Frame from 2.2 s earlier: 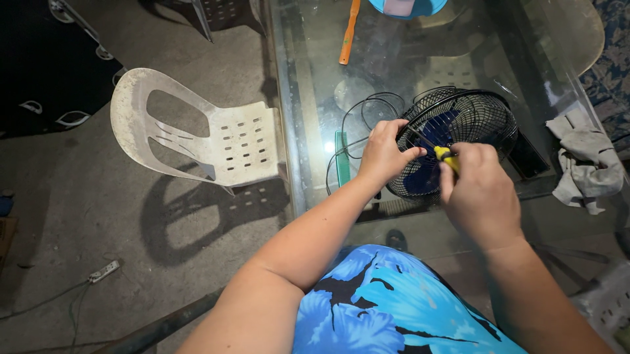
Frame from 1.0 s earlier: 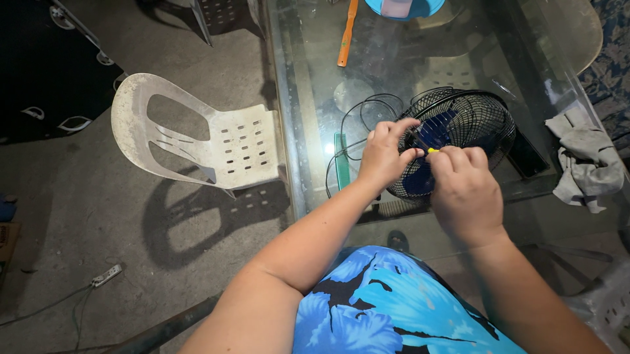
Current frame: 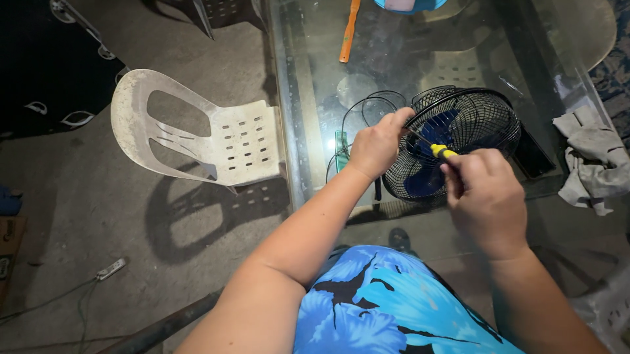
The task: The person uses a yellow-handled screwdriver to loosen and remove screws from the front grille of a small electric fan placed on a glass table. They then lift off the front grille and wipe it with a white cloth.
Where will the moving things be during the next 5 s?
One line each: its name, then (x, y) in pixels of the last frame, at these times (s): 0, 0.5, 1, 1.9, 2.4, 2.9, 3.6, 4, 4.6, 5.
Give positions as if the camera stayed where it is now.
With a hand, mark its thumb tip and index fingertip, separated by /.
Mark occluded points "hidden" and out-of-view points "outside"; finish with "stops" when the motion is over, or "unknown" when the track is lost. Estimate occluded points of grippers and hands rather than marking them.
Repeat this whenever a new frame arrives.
left hand: (403, 130)/(410, 113) (401, 140)/(416, 128) (400, 141)/(412, 132) (402, 137)/(413, 131) (402, 137)/(411, 129) (401, 135)/(410, 127) (403, 136)/(412, 130) (403, 135)/(413, 128) (421, 139)/(437, 131) (425, 147)/(434, 134)
right hand: (444, 166)/(453, 161) (446, 167)/(464, 155) (434, 167)/(453, 150) (450, 148)/(465, 144) (439, 152)/(456, 141) (441, 160)/(457, 144) (449, 160)/(452, 152) (452, 160)/(461, 151) (465, 177)/(451, 144) (453, 160)/(461, 154)

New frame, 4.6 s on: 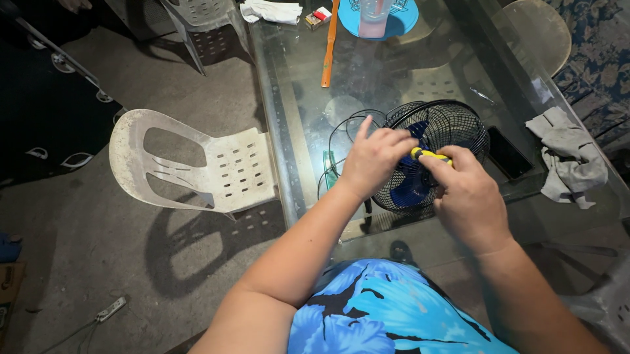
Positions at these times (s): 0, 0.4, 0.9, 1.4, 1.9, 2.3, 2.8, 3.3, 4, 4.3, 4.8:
yellow-handled screwdriver: (418, 153) (419, 158) (420, 155) (429, 155) (462, 187) (467, 190) (460, 185) (444, 185) (433, 207) (437, 204) (426, 163)
small black fan with blue blades: (428, 155) (431, 155) (432, 155) (433, 151) (432, 155) (420, 159) (408, 158) (380, 158) (379, 164) (380, 159) (379, 152)
left hand: (398, 151)/(412, 142) (403, 159)/(409, 146) (402, 154)/(417, 145) (381, 140)/(381, 131) (375, 148)/(387, 137) (359, 148)/(369, 142) (341, 156)/(351, 148) (310, 166)/(311, 163) (314, 204)/(313, 204) (314, 207)/(312, 200) (329, 218)/(324, 200)
right hand: (440, 184)/(422, 154) (427, 169)/(433, 162) (433, 176)/(429, 156) (450, 181)/(439, 168) (491, 202)/(494, 194) (499, 201)/(497, 191) (495, 191)/(489, 181) (480, 189)/(473, 180) (465, 210)/(462, 201) (471, 204)/(466, 198) (386, 161)/(373, 104)

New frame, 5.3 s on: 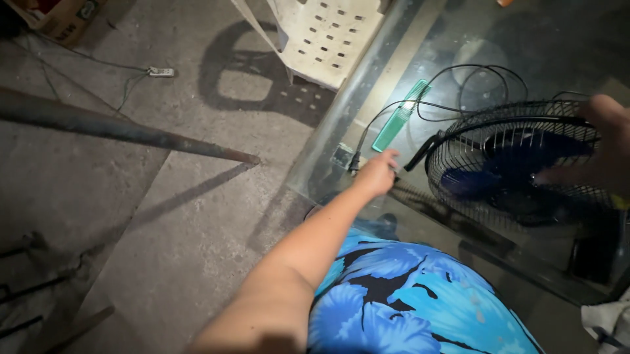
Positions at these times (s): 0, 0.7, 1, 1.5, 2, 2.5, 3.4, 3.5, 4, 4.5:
yellow-handled screwdriver: (618, 202) outside (625, 195) (628, 214) outside (578, 248) (557, 277) (563, 280) (580, 286) (614, 284)
small black fan with blue blades: (522, 167) (540, 157) (532, 155) (550, 175) (581, 190) (550, 190) (525, 170) (522, 169) (527, 168) (514, 164)
left hand: (391, 173)/(397, 154) (398, 169)/(394, 168) (423, 200)/(422, 197) (418, 198)/(405, 194) (495, 236)/(486, 227) outside (612, 138)/(608, 102) (609, 130)/(598, 97) (560, 155)/(593, 89) (560, 133)/(583, 88)
right hand: (545, 180)/(571, 127) (587, 169)/(622, 119) (560, 170)/(620, 104) (525, 189)/(568, 141) outside (557, 264)/(579, 257) (547, 290)/(562, 286) (557, 292)/(570, 290) (580, 295)/(594, 298) (622, 283)/outside

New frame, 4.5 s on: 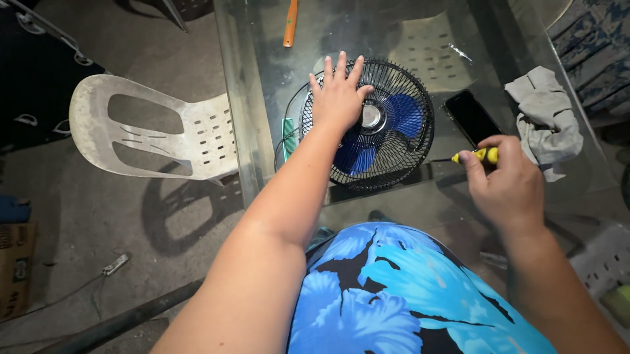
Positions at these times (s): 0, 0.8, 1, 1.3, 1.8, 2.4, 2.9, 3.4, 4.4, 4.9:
yellow-handled screwdriver: (461, 157) (448, 145) stops
left hand: (372, 88)/(360, 56) (371, 100)/(357, 66) (370, 100)/(356, 66) (370, 100)/(356, 66) (370, 100)/(357, 66) stops
right hand: (462, 153)/(486, 149) (451, 137)/(472, 129) (452, 136)/(473, 131) (450, 135)/(472, 128) (450, 135)/(471, 128) (451, 134)/(472, 127) (453, 134)/(474, 128) (456, 132)/(477, 131) (455, 134)/(477, 132) (455, 131)/(474, 127)

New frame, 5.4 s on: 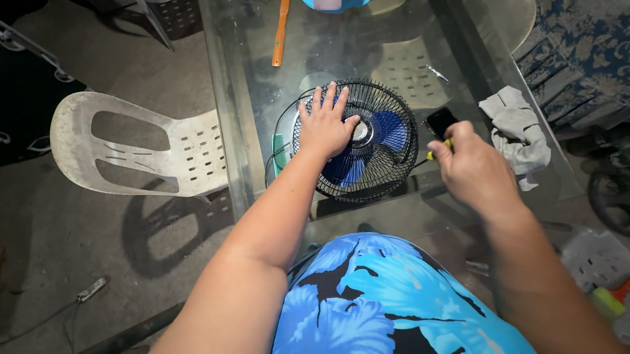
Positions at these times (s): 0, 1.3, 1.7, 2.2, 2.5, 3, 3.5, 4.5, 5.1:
yellow-handled screwdriver: (433, 154) (431, 159) (418, 160) (436, 155) (425, 160) (444, 159) (437, 164) (420, 164) (423, 160)
left hand: (358, 118)/(345, 88) (356, 121)/(343, 91) (357, 122)/(344, 90) (356, 117)/(344, 88) (357, 117)/(344, 88) (358, 123)/(332, 88) (347, 115)/(317, 92) (349, 114)/(317, 89) (344, 113)/(313, 89)
right hand: (436, 144)/(452, 136) (432, 149)/(444, 146) (430, 169)/(419, 159) (450, 154)/(450, 148) (443, 166)/(424, 159) (447, 163)/(449, 157) (448, 168)/(456, 166) (431, 160)/(419, 154) (437, 159)/(415, 145)

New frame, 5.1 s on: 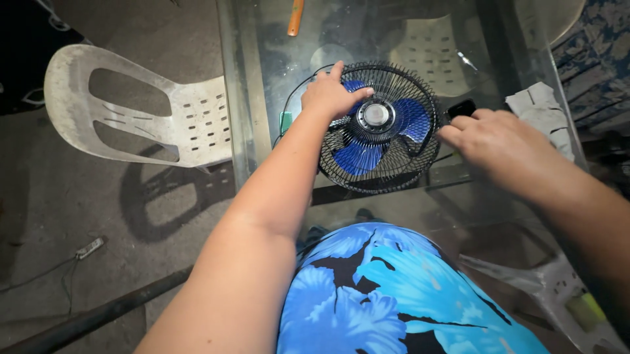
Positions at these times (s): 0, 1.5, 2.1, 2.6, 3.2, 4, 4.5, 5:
yellow-handled screwdriver: (455, 153) (458, 159) (456, 150) (464, 142) (464, 147) (470, 150) (470, 149) (463, 150)
left hand: (370, 93)/(338, 62) (422, 114)/(429, 76) (421, 103)/(421, 75) stops
right hand: (471, 153)/(449, 137) (475, 164)/(473, 138) (459, 139)/(478, 121) (482, 132)/(494, 117) (479, 134)/(492, 122) (482, 138)/(496, 132) (482, 138)/(498, 127) (471, 141)/(494, 127)

